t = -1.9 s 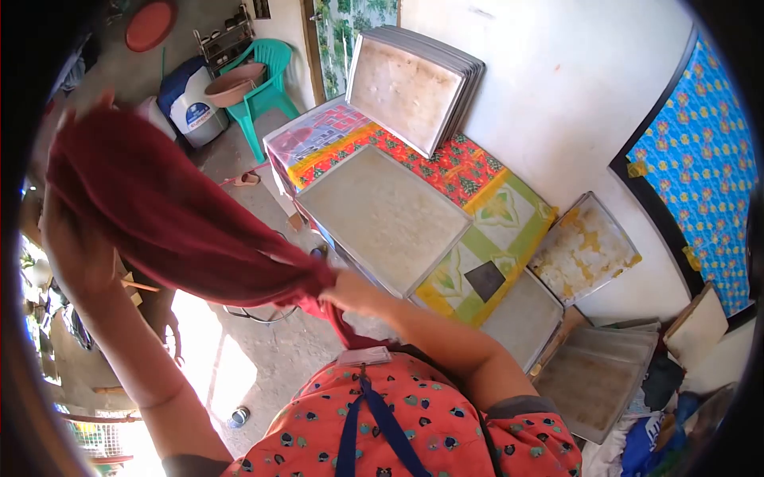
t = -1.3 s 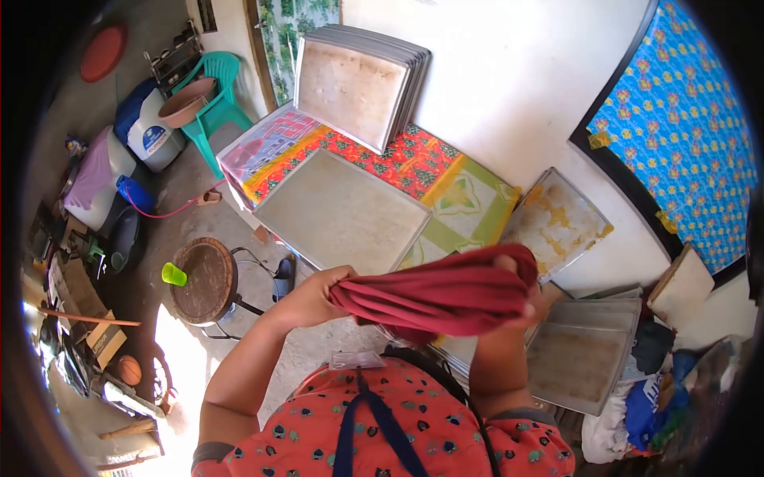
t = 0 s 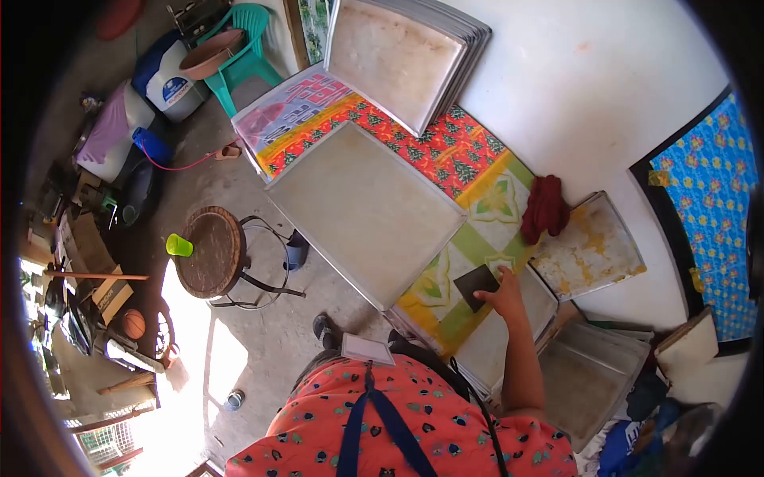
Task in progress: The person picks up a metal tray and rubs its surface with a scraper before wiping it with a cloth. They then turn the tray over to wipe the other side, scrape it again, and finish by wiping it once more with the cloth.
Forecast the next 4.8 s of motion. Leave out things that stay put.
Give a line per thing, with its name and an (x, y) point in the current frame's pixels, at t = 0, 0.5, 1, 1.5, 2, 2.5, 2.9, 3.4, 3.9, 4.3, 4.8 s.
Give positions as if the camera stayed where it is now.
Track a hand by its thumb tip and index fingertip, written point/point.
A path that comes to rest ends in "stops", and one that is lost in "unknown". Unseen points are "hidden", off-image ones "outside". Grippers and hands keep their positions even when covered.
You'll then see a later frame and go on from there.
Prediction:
dark square scraper: (476, 286) (464, 283) (426, 262) (401, 226) (366, 218) (325, 184) (409, 164) (476, 278) (474, 325) (467, 282) (467, 282)
metal baking tray: (364, 212) (364, 212) (364, 212) (359, 206) (358, 201) (355, 199) (348, 204) (361, 207) stops
left hand: (297, 396)/(296, 399) (225, 282)/(241, 271) (312, 288)/(326, 269) (333, 292)/(351, 270) (334, 296)/(352, 271) (335, 295)/(351, 270) (314, 267)/(304, 248) (313, 224)/(320, 227) (310, 301)/(312, 284) (301, 355)/(314, 356) (322, 281)/(344, 258)
right hand: (476, 295)/(501, 266) (477, 277)/(486, 279) (427, 272)/(436, 259) (397, 237)/(399, 217) (361, 226)/(363, 210) (322, 191)/(323, 177) (409, 170)/(409, 158) (477, 286)/(481, 273) (475, 333)/(479, 321) (491, 269)/(497, 264) (416, 296)/(418, 267)

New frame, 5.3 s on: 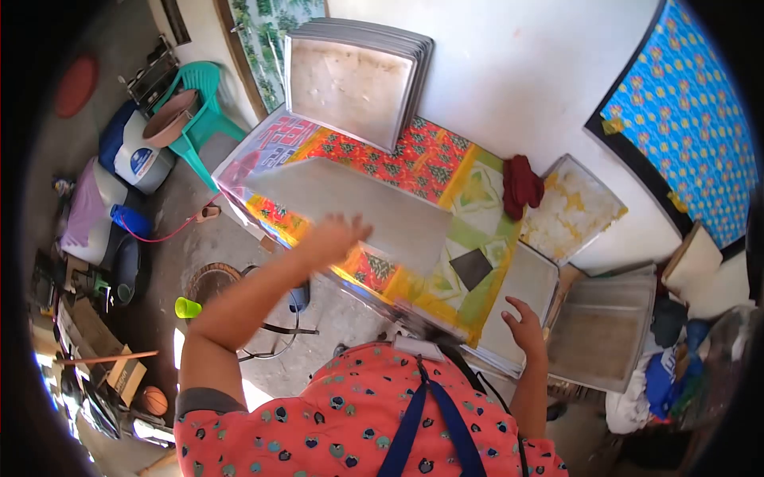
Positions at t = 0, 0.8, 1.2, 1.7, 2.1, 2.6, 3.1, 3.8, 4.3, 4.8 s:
dark red cloth: (521, 186) (521, 186) (516, 182) (514, 176) (447, 137) (153, 292) (227, 404) (276, 414) (303, 330) (410, 296)
metal baking tray: (352, 209) (287, 165) (236, 240) (189, 330) (199, 336) (183, 364) (147, 361) (89, 338) (169, 296) (267, 277)
left hand: (348, 246)/(368, 229) (173, 212)/(186, 207) (156, 315)/(167, 298) (164, 424)/(151, 415) (156, 403)/(166, 386) (177, 457)/(180, 441) (141, 447)/(139, 425) (116, 463)/(100, 443) (144, 396)/(143, 367) (247, 446)/(256, 427)
right hand: (504, 315)/(509, 299) (446, 178)/(440, 172) (511, 182)/(536, 160) (519, 169)/(528, 163) (471, 157)/(471, 133) (124, 341)/(107, 302) (235, 450)/(205, 437) (264, 428)/(252, 404) (231, 350)/(213, 313) (342, 291)/(336, 287)

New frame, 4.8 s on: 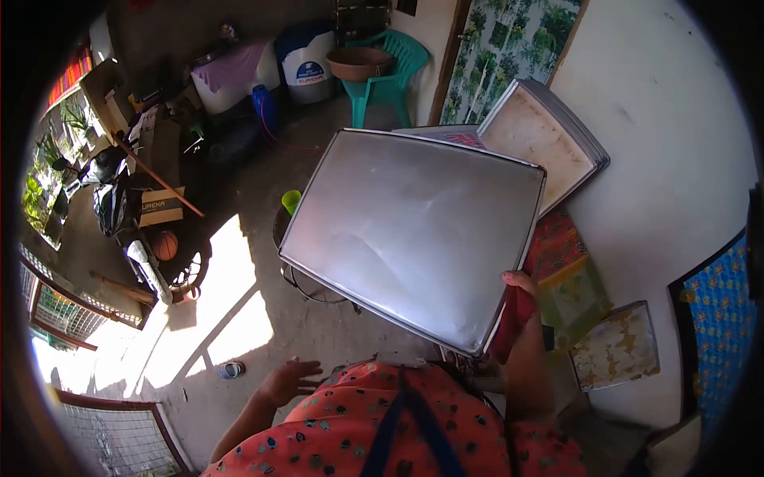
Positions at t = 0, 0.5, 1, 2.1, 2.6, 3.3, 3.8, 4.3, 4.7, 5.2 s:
dark red cloth: (511, 320) (509, 264) (350, 279) (401, 259) (489, 195) (473, 335) (590, 301) (587, 230) (547, 218) (553, 223)
metal baking tray: (415, 233) (394, 197) (378, 173) (317, 147) (297, 143) (359, 187) (540, 148) (569, 138) (534, 142) (532, 155)
left hand: (279, 342)/(294, 334) (348, 263)/(360, 234) (295, 238)/(321, 221) (288, 230)/(291, 199) (203, 247)/(225, 212) (236, 224)/(257, 207) (390, 220)/(396, 221) (415, 282)/(409, 276) (424, 273)/(414, 269) (417, 274)/(407, 268)
right hand: (503, 275)/(498, 271) (517, 210)/(495, 182) (337, 343)/(324, 311) (377, 290)/(389, 264) (499, 172)/(502, 159) (504, 297)/(488, 275) (650, 246)/(644, 239) (615, 176)/(612, 179) (577, 167)/(575, 169) (587, 179)/(596, 183)

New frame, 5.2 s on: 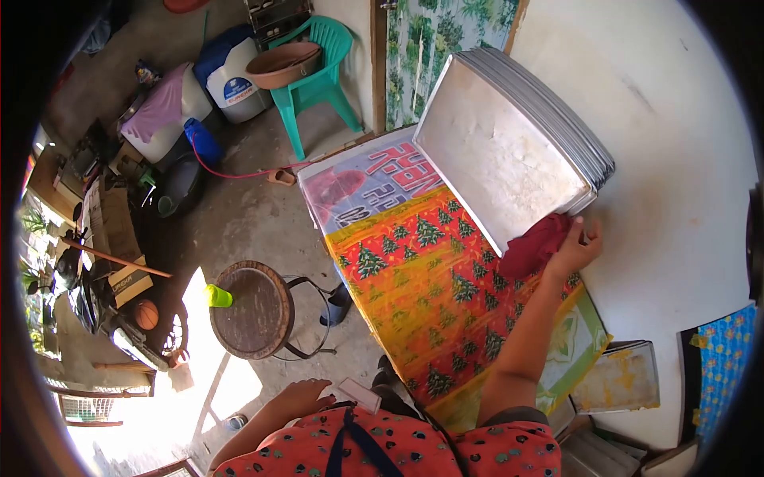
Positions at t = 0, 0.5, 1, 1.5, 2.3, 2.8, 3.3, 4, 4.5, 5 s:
dark red cloth: (535, 247) (502, 366) (391, 429) (406, 408) (575, 356) stops
metal baking tray: (526, 438) (526, 438) (526, 438) (526, 438) (526, 438) (526, 438) (526, 438) (526, 435) (538, 443) (528, 474)
left hand: (335, 402)/(329, 384) (299, 425)/(302, 405) outside/(382, 458) outside/(433, 449) (431, 474)/(428, 456) outside/(428, 467) outside/(421, 468) outside/(427, 466) outside/(433, 466) outside/(394, 466)
right hand: (582, 221)/(596, 223) (523, 403)/(534, 396) outside/(392, 472) outside/(476, 440) (557, 438)/(568, 437) (502, 464)/(508, 473) (502, 464)/(501, 470) (515, 466)/(505, 464) (536, 475)/outside outside

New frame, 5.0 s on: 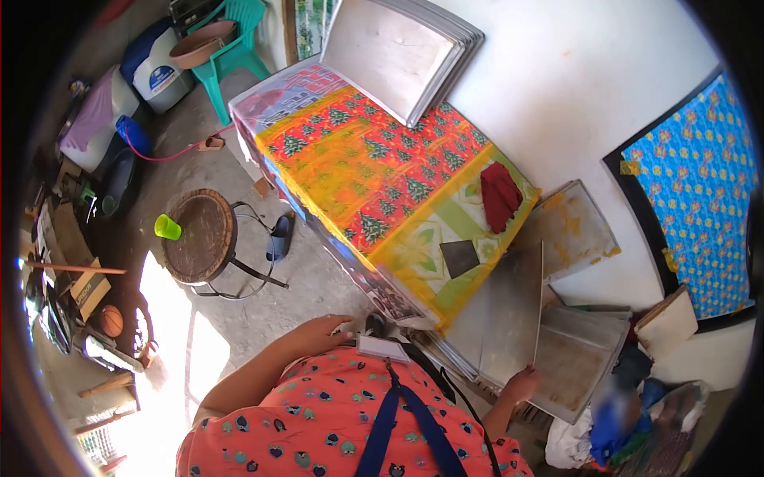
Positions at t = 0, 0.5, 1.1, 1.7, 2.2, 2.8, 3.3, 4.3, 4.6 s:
dark square scraper: (460, 258) (460, 258) (460, 258) (460, 258) (457, 257) (439, 224) (389, 235) (349, 183) (395, 257)
metal baking tray: (504, 316) (601, 288) (390, 195) (381, 187) (386, 186) (367, 174) (375, 161) (363, 174) (356, 173)
left hand: (352, 337)/(352, 319) (321, 342)/(320, 326) (315, 356)/(308, 346) (326, 307)/(314, 277) (361, 238)/(364, 198) (353, 230)/(358, 195) (352, 222)/(361, 193) (318, 209)/(309, 178) (314, 211)/(309, 179)
right hand: (537, 362)/(536, 370) (655, 363)/(652, 371) (476, 179)/(478, 190) (469, 189)/(483, 169) (455, 259)/(475, 230) (425, 227)/(431, 211) (380, 242)/(384, 221) (356, 198)/(344, 186) (399, 266)/(381, 253)

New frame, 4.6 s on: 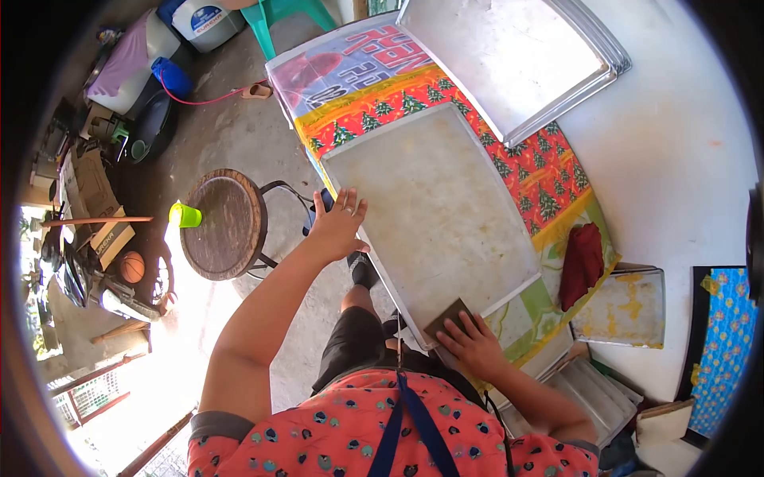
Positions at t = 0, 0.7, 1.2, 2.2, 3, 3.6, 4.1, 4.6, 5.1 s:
dark square scraper: (450, 323) (397, 232) (411, 262) (429, 191) (490, 255) (495, 221) (477, 195) (472, 188) (440, 130)
metal baking tray: (430, 221) (425, 218) (425, 214) (431, 214) (449, 221) (450, 219) (448, 220) (439, 213) (433, 213)
left hand: (364, 250)/(362, 201) (337, 217)/(336, 167) (313, 196)/(336, 168) (311, 195)/(336, 169) (373, 234)/(372, 174) stops
right hand: (452, 344)/(436, 326) (401, 254)/(387, 236) (415, 279)/(398, 263) (438, 214)/(420, 197) (494, 275)/(482, 258) (499, 243)/(487, 224) (485, 210)/(470, 194) (482, 201)/(462, 183) (453, 145)/(432, 130)

